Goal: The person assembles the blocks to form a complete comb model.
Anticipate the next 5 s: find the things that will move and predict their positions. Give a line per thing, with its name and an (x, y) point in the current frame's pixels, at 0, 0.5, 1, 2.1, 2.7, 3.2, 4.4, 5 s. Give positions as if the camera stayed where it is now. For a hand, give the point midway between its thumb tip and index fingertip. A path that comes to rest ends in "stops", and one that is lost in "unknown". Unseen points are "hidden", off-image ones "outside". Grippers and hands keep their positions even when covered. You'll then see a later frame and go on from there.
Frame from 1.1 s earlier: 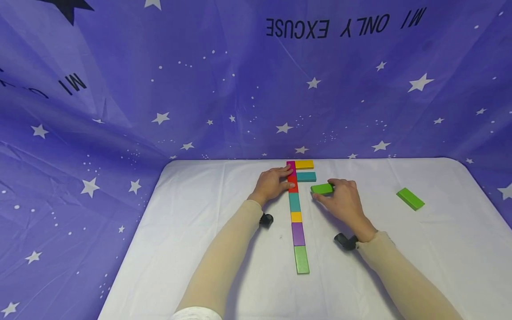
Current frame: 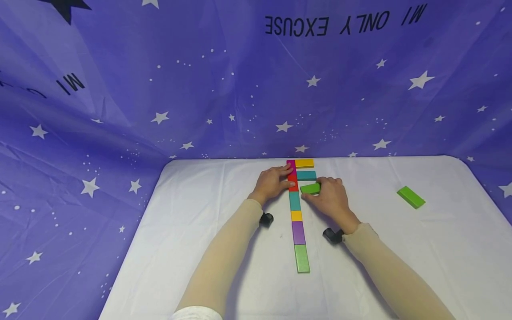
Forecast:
right hand: (310, 188) (313, 188) (312, 189) (337, 180) (374, 182) (399, 185) (409, 196) (411, 195)

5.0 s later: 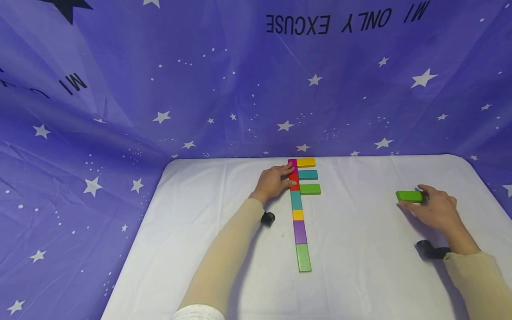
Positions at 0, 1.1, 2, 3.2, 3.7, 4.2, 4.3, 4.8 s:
green rectangular block: (410, 196) (396, 194) (361, 193) (323, 204) (317, 204) stops
right hand: (414, 195) (398, 193) (361, 194) (323, 205) (317, 206) stops

